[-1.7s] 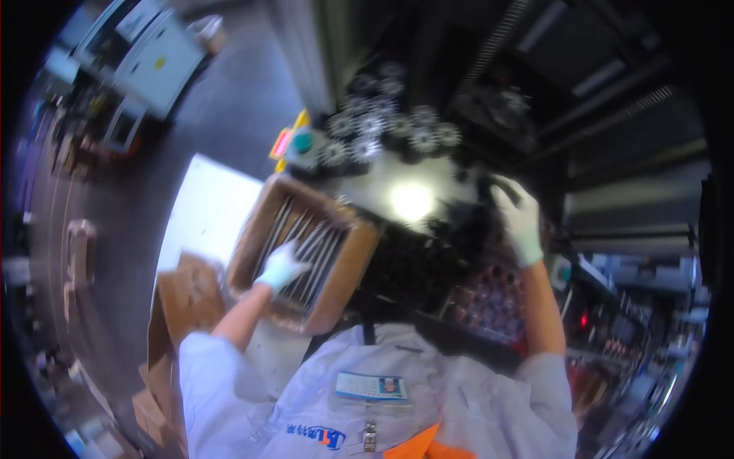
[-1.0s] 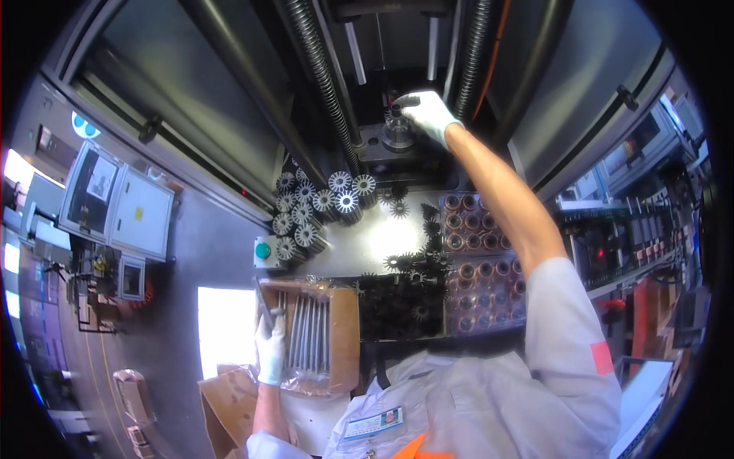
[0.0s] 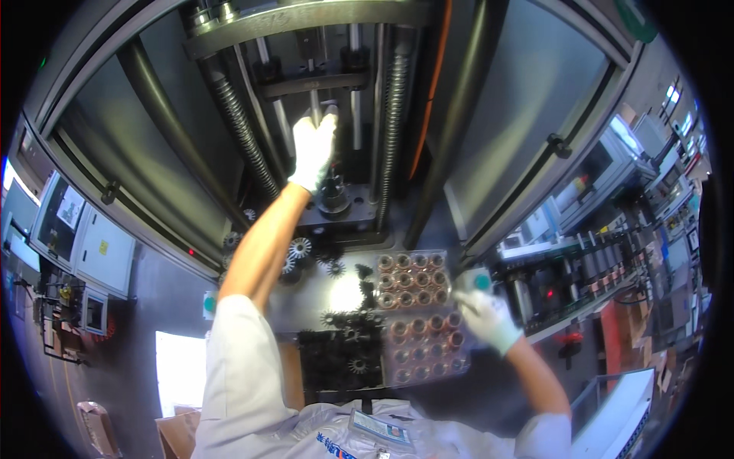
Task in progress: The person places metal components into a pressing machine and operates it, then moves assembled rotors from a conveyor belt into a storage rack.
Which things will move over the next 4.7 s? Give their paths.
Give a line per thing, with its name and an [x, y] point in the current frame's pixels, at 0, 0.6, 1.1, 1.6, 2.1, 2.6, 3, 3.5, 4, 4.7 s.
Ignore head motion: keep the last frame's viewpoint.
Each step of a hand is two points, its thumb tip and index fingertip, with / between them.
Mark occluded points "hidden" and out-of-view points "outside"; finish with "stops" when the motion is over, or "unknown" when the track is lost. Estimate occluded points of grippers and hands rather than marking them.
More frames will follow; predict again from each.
steel shaft: [315, 117] [336, 121] hidden hidden hidden hidden hidden hidden hidden hidden
empty cardboard box with plastic liner: [178, 436] [178, 436] outside outside outside hidden hidden outside hidden hidden
left hand: [334, 110]/[332, 121] [284, 215]/[275, 187] [166, 450]/[154, 440] outside outside unknown
right hand: [463, 308]/[457, 297] [494, 295]/[488, 284] [493, 282]/[486, 271] [227, 437]/[183, 436] [196, 429]/[187, 432] outside outside outside outside/[399, 455] [448, 382]/[444, 372]

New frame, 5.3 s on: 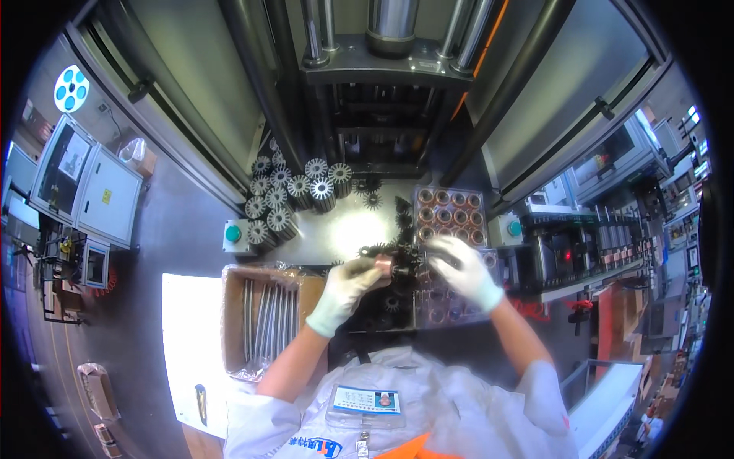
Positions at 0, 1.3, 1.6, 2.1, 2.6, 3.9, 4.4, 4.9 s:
slotted steel rotor core: hidden [373, 120] [394, 149] [584, 243] [584, 239] hidden hidden hidden
copper commutator ring: [383, 266] [346, 237] [364, 168] [369, 142] [351, 142] hidden hidden hidden
black star-shaped end cap: hidden hidden hidden hidden hidden [388, 236] [412, 196] [381, 109]
slotted steel rotor core: [282, 224] [282, 224] [282, 224] [282, 224] [282, 224] [282, 224] [290, 235] [311, 219]
left hand: [378, 269]/[383, 264] [341, 237]/[338, 232] [360, 174]/[357, 168] [370, 148]/[369, 143] [353, 153]/[347, 139] [282, 242]/[278, 221] [287, 252]/[286, 235] [310, 242]/[295, 231]
right hand: [434, 264]/[432, 245] [364, 116]/[378, 97] [375, 149]/[381, 162] [576, 241]/[587, 240] [574, 237]/[588, 230] [395, 244]/[379, 234] [414, 201]/[406, 185] [391, 107]/[386, 96]

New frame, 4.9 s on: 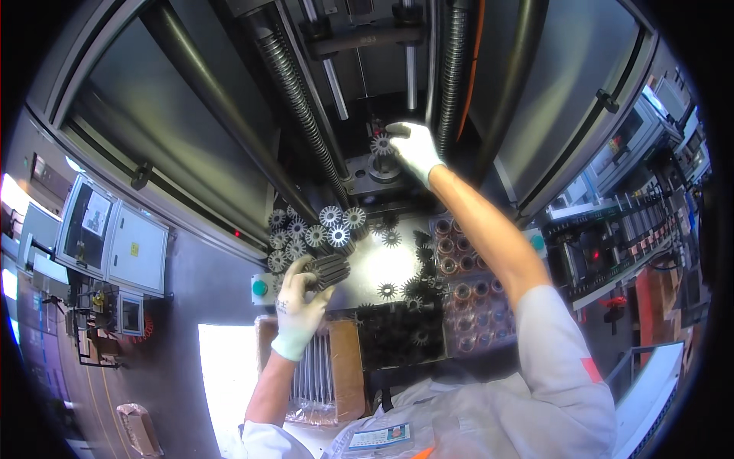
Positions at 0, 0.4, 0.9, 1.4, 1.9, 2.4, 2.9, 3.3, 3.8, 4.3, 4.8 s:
slotted steel rotor core: [326, 272] [349, 212] [372, 137] [384, 160] [378, 166] [378, 166] [378, 166] [378, 166] [378, 166] [378, 166] hidden
black star-shaped end cap: hidden hidden hidden hidden [384, 271] [373, 164] [370, 146] [395, 148] [395, 148] [395, 148] hidden
steel shaft: hidden hidden hidden hidden hidden [305, 351] [293, 329] [360, 111] [322, 73] [361, 84] hidden
left hand: [330, 290]/[314, 282] [350, 230]/[330, 222] [376, 154]/[365, 135] [385, 169]/[379, 157] [309, 337]/[303, 331] [316, 366]/[312, 359] [307, 340]/[303, 335] [379, 135]/[381, 138] [334, 59]/[329, 77] [354, 154]/[323, 123] [398, 415]/[389, 401]
right hand: [391, 140]/[385, 128] [392, 141]/[380, 130] [384, 231]/[380, 209] [396, 268]/[395, 264] [397, 259]/[382, 253] [400, 146]/[393, 137] [395, 147]/[380, 130] [431, 184]/[418, 166] [540, 307]/[536, 297] [560, 229]/[560, 208] [527, 237]/[518, 229]

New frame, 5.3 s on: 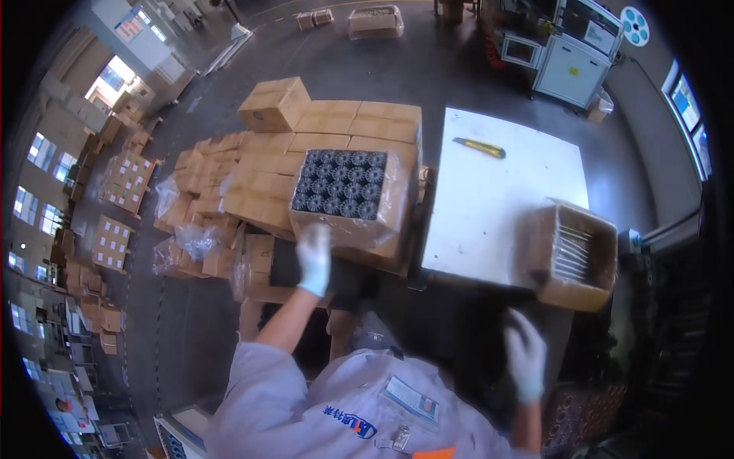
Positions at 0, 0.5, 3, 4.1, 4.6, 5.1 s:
cardboard box full of rotor cores: [346, 190] [357, 208] [322, 235] [456, 218] [462, 217] [510, 191]
left hand: [323, 229]/[325, 228] [306, 196]/[316, 203] [318, 189]/[325, 203] [411, 179]/[427, 188] [389, 182]/[398, 185] [497, 133]/[495, 112]
right hand: [512, 331]/[513, 311] [411, 201]/[408, 207] [358, 274]/[356, 267] [508, 208]/[506, 205] [532, 215]/[516, 224] [538, 253]/[523, 249]

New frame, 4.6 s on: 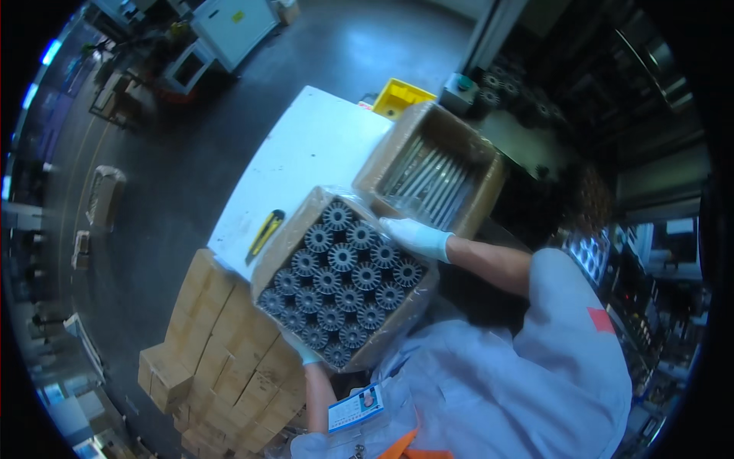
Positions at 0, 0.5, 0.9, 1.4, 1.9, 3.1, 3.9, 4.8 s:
slotted steel rotor core: hidden hidden [587, 113] [587, 113] [583, 107] [642, 299] hidden hidden
cardboard box full of rotor cores: [342, 281] [350, 264] stops
copper commutator ring: hidden [576, 229] [576, 229] [572, 222] [560, 171] [549, 94] [558, 107] hidden
left hand: [278, 329]/[282, 314] [283, 292]/[252, 268] [580, 245]/[587, 228] [566, 232]/[570, 225] [556, 175]/[552, 165] [549, 100]/[548, 87] [553, 119]/[557, 106] [463, 116]/[469, 98]
right hand: [380, 220]/[377, 232] [424, 240]/[408, 240] [562, 288]/[573, 266] [563, 289]/[571, 273] [575, 109]/[590, 109] [635, 290]/[644, 294] [580, 205]/[586, 189] [561, 171]/[559, 165]

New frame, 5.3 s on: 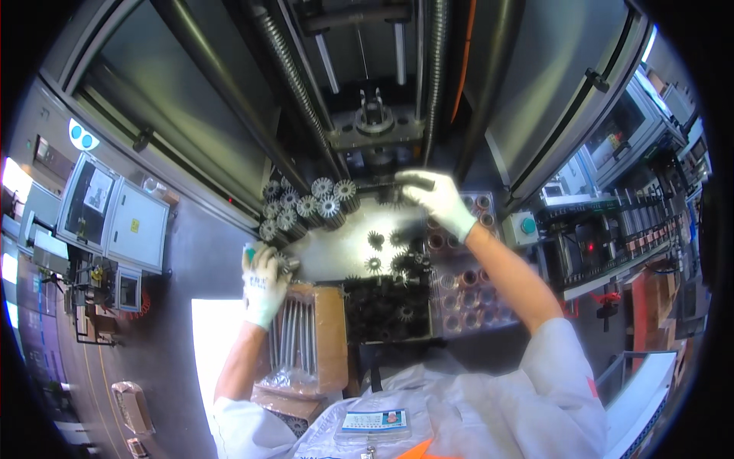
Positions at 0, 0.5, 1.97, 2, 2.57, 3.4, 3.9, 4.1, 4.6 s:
black star-shaped end cap: [406, 187] [379, 123] hidden hidden hidden hidden hidden hidden hidden
slotted steel rotor core: [283, 267] [307, 243] [385, 134] [385, 134] [385, 134] [385, 134] [385, 134] hidden hidden
black star-shaped end cap: hidden hidden [442, 242] [437, 243] [393, 211] [373, 121] [396, 118] hidden hidden
steel shaft: hidden hidden hidden hidden hidden [266, 285] [366, 65] [334, 60] hidden
left hand: [285, 275]/[278, 264] [310, 260]/[295, 252] [349, 178]/[340, 169] [337, 194]/[329, 189] [305, 313]/[294, 303] [283, 307]/[277, 297] [385, 86]/[383, 91] [344, 57]/[344, 73] [400, 111]/[375, 79]
right hand: [407, 189]/[397, 175] [389, 119]/[385, 107] [444, 244]/[437, 233] [448, 242]/[441, 231] [402, 204]/[395, 190] [392, 132]/[378, 122] [495, 236]/[489, 223] [526, 285]/[522, 275] [557, 235]/[561, 217]

